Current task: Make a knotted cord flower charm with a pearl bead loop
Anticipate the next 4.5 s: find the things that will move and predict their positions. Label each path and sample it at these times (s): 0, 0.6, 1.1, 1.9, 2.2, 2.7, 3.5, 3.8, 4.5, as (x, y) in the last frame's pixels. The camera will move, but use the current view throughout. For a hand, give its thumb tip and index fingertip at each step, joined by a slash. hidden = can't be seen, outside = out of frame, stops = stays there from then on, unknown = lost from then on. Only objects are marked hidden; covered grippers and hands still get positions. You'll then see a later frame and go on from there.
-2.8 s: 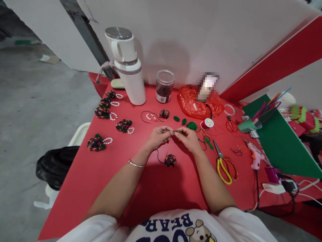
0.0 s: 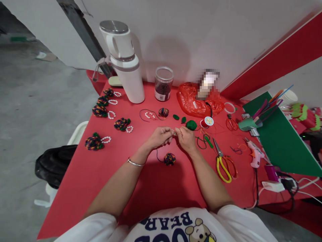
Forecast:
right hand: (176, 128)/(177, 137) (176, 128)/(176, 138) (176, 128)/(177, 139) (173, 133)/(176, 125) (176, 130)/(176, 127) (177, 130)/(174, 128) (178, 127)/(175, 124) (179, 126)/(176, 123) (182, 126)/(178, 123)

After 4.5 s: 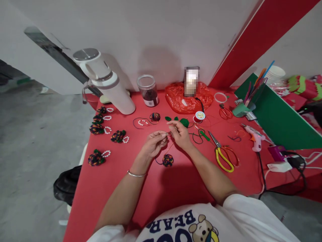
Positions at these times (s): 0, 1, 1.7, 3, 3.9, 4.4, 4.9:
long silver needle: (167, 134) (165, 123) (172, 122) (167, 125) (163, 125) stops
right hand: (170, 126)/(166, 125) (167, 129)/(164, 126) (169, 126)/(168, 129) (168, 129)/(164, 130) (168, 129)/(164, 123) (169, 133)/(168, 132) (168, 130)/(169, 135)

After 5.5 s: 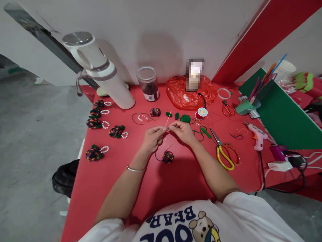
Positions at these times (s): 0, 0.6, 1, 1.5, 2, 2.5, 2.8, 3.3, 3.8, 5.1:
long silver needle: (168, 119) (162, 118) (161, 123) (159, 124) (159, 125) hidden hidden hidden hidden (181, 138)
multicolored cord with knotted ball: (168, 155) (168, 156) (168, 156) (168, 156) (167, 156) (167, 156) (167, 156) (167, 156) (167, 157) (172, 169)
left hand: (167, 128)/(166, 130) (166, 128)/(163, 130) (169, 129)/(166, 133) (167, 127)/(164, 130) (170, 129)/(168, 131) (167, 127)/(164, 131) (168, 127)/(166, 130) (168, 127)/(168, 129) (168, 128)/(167, 130) (197, 150)/(194, 148)
right hand: (170, 126)/(168, 129) (169, 127)/(168, 128) (168, 127)/(168, 129) (173, 126)/(166, 118) (172, 127)/(165, 118) (172, 127)/(170, 122) (173, 127)/(171, 122) (168, 128)/(170, 127) (169, 128)/(168, 126) (196, 142)/(193, 146)

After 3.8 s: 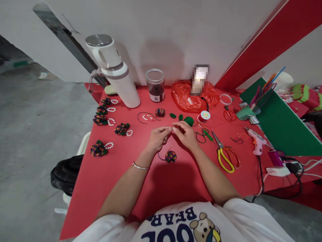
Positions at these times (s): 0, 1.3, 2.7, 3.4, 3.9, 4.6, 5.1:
yellow-handled scissors: (222, 152) (222, 152) (209, 163) (203, 162) (211, 160) (233, 158) (234, 160)
long silver needle: hidden (187, 137) (177, 143) (177, 143) (180, 143) (173, 140) (164, 137)
multicolored cord with knotted ball: (171, 156) (177, 167) (180, 168) (180, 166) stops
left hand: (173, 128)/(172, 130) (202, 149)/(199, 148) (202, 146)/(195, 146) (200, 146)/(194, 148) (199, 145)/(193, 145) (194, 140)/(192, 141) (186, 134)/(185, 134)
right hand: (174, 128)/(172, 126) (201, 142)/(198, 146) (204, 166)/(210, 146) (199, 166)/(204, 149) (208, 162)/(213, 145) (236, 158)/(243, 152) (186, 147)/(189, 136)

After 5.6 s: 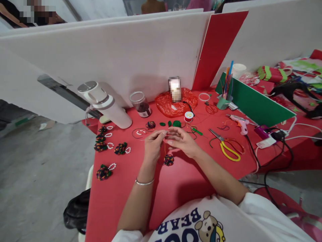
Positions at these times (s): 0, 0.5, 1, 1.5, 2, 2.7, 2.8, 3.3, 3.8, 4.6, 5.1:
long silver needle: (146, 140) hidden hidden hidden hidden (147, 124) (136, 126) (142, 131) (148, 136) hidden hidden
left hand: (166, 132)/(166, 132) (155, 127)/(156, 136) (160, 130)/(159, 132) (158, 132)/(156, 135) (148, 125)/(156, 130) (149, 124)/(157, 129) (135, 123)/(145, 126) (135, 123)/(144, 124) (146, 125)/(151, 129) (151, 127)/(155, 129) (156, 130)/(155, 132)
right hand: (167, 141)/(169, 131) (168, 134)/(170, 138) (164, 135)/(166, 138) (164, 127)/(166, 131) (156, 134)/(157, 137) (155, 134)/(155, 137) (159, 132)/(158, 135) (150, 139)/(149, 140) (154, 135)/(155, 138) (158, 130)/(159, 134) (158, 129)/(160, 132)

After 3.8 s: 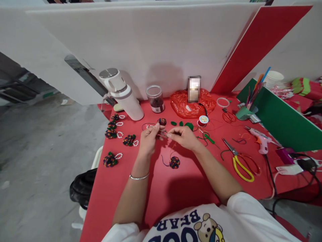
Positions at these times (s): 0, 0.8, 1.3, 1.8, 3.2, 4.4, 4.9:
long silver needle: (160, 135) hidden hidden hidden (168, 127) (168, 130) (169, 130)
left hand: (160, 123)/(163, 128) (165, 128)/(168, 130) (170, 132)/(168, 133) (172, 134)/(171, 135) (168, 130)/(167, 131) stops
right hand: (166, 136)/(166, 138) (172, 132)/(171, 135) (173, 131)/(173, 134) (173, 131)/(173, 135) (175, 125)/(171, 123) (170, 130)/(170, 131) (171, 133)/(171, 134)

